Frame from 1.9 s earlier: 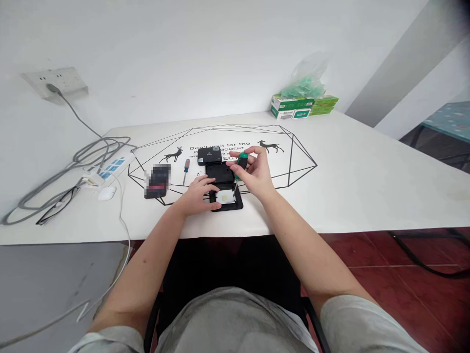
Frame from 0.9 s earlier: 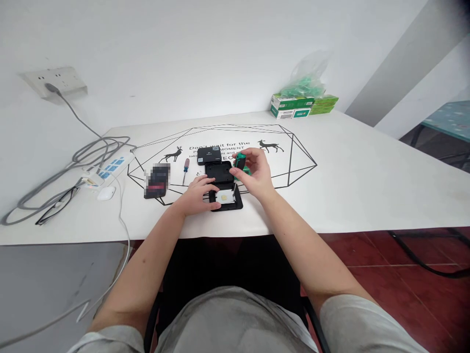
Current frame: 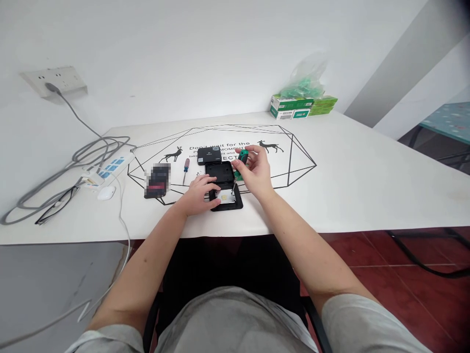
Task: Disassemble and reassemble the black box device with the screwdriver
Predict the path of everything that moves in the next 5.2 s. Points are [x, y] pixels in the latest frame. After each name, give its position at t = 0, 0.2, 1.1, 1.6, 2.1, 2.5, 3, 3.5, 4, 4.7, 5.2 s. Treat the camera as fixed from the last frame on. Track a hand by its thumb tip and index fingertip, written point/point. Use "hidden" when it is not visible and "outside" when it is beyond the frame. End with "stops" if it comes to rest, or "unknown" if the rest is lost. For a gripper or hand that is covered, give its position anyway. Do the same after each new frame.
green and black screwdriver: [239, 168] [239, 167] [231, 173] [227, 177] [230, 174] [235, 171] [274, 158] [280, 172] stops
silver metal plate: [226, 196] [226, 196] [226, 196] [226, 196] [226, 196] [226, 196] [226, 196] [226, 196] [226, 191] [249, 192] [249, 192]
green circuit board: [240, 175] [240, 175] [240, 175] [240, 175] [240, 175] [240, 175] [240, 175] [240, 175] [240, 175] [241, 170] [240, 158]
left hand: [219, 201]/[220, 193] [221, 198]/[221, 190] [201, 181]/[203, 183] [209, 188]/[211, 191] [212, 188]/[213, 191] [196, 176]/[200, 171] [200, 177]/[200, 163] [219, 173]/[220, 171] [215, 187]/[215, 180] [214, 189]/[210, 185] [212, 179]/[211, 165]
right hand: [233, 161]/[245, 151] [239, 157]/[251, 149] [230, 159]/[244, 155] [223, 167]/[231, 157] [234, 157]/[244, 152] [241, 151]/[253, 150] [267, 156]/[270, 154] [244, 167]/[246, 168] [229, 198]/[221, 187] [247, 181]/[247, 182] [247, 154]/[251, 160]

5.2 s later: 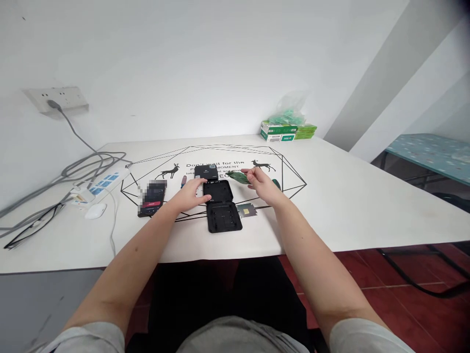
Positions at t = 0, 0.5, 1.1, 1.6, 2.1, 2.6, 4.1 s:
green circuit board: [239, 176] [215, 192] [214, 191] [215, 189] [218, 189] stops
left hand: [210, 196]/[209, 183] [213, 202]/[207, 179] [213, 200]/[207, 179] [210, 199]/[207, 179] [210, 200]/[208, 180] [209, 199]/[210, 183] [208, 214]/[209, 186]
right hand: [244, 173]/[247, 179] [221, 195]/[220, 199] [219, 194]/[215, 196] [217, 197]/[215, 196] [222, 199]/[227, 190] [222, 197]/[232, 193] [246, 214]/[251, 202]

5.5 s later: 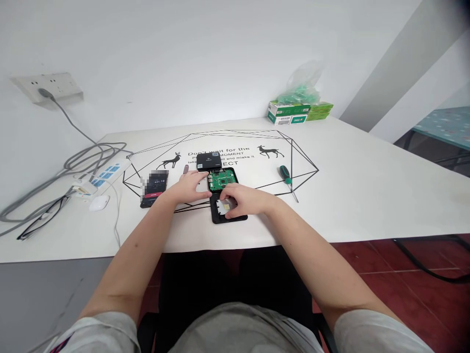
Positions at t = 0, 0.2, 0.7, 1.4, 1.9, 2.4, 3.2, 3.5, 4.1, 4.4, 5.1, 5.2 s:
green and black screwdriver: [288, 180] [288, 180] [288, 180] [254, 171] [232, 155] [222, 153] [226, 159] stops
left hand: [210, 194]/[209, 175] [211, 197]/[209, 175] [209, 193]/[207, 172] [200, 182]/[201, 186] [213, 181]/[210, 187] [218, 185]/[213, 192] [218, 183]/[214, 190] [218, 184]/[214, 190] [221, 186]/[216, 191] stops
right hand: [227, 217]/[223, 205] [226, 218]/[224, 205] [245, 168]/[246, 164] [253, 152]/[255, 161] [242, 129]/[245, 138] [224, 127]/[228, 135] [230, 137]/[235, 148] [231, 140]/[233, 150] [232, 139]/[233, 148] [233, 141]/[233, 149] [230, 138]/[233, 145] [230, 137]/[233, 144]

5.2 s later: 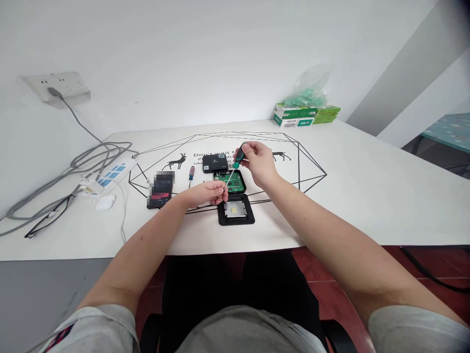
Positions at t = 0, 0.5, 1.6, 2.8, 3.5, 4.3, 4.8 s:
green and black screwdriver: [236, 165] [237, 165] [237, 167] [228, 174] [226, 180] [234, 173] [230, 177]
left hand: [229, 192]/[223, 196] [229, 192]/[224, 197] [230, 195]/[225, 201] [224, 201]/[221, 205] [206, 181]/[209, 183] [202, 183]/[201, 185] [203, 182]/[203, 185]
right hand: [239, 139]/[241, 147] [240, 141]/[242, 146] [238, 142]/[241, 149] [228, 166]/[226, 159] [224, 174]/[221, 167] [229, 168]/[239, 163] [234, 166]/[229, 160]

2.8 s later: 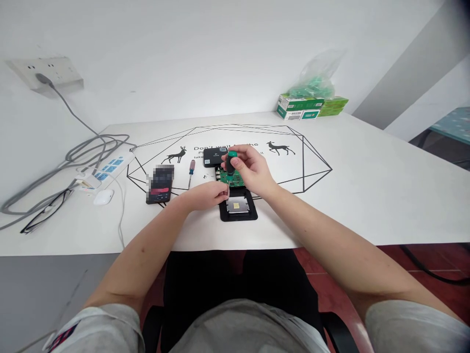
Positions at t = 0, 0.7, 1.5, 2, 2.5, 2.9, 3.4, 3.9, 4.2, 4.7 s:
left hand: [225, 196]/[223, 200] [207, 175]/[210, 178] [202, 178]/[201, 180] [203, 176]/[204, 180] [213, 169]/[212, 168] [219, 169]/[217, 166] [218, 171]/[217, 167] [221, 165]/[217, 171] [221, 165]/[213, 176] [226, 176]/[220, 178]
right hand: [231, 159]/[228, 152] [226, 169]/[223, 161] [232, 163]/[242, 157] [237, 160]/[231, 154] [235, 163]/[232, 155] [231, 169]/[231, 158] [234, 166]/[226, 155] [228, 168]/[237, 157] [236, 166]/[228, 159] [237, 164]/[228, 156]

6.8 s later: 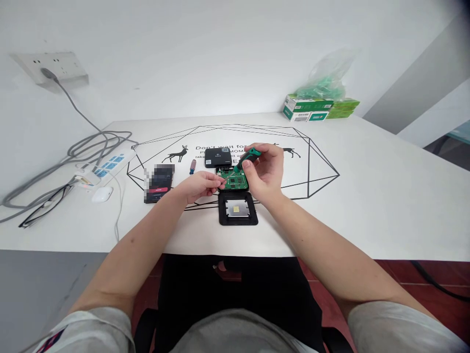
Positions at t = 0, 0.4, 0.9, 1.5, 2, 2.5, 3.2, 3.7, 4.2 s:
green and black screwdriver: [240, 166] [241, 168] [236, 186] [230, 191] [236, 188] [235, 189] [237, 187] [233, 191] [231, 190]
left hand: [225, 186]/[224, 184] [225, 194]/[228, 190] [225, 211]/[230, 215] [225, 214]/[230, 215] [225, 214]/[232, 212] [217, 186]/[221, 185] [210, 180]/[210, 178] [208, 180]/[208, 178] [207, 178]/[207, 177]
right hand: [244, 164]/[255, 150] [244, 164]/[253, 150] [233, 183]/[235, 169] [233, 189]/[226, 178] [225, 190]/[235, 178] [227, 188]/[229, 175] [232, 184]/[240, 178] [242, 181]/[225, 173] [236, 180]/[227, 173]

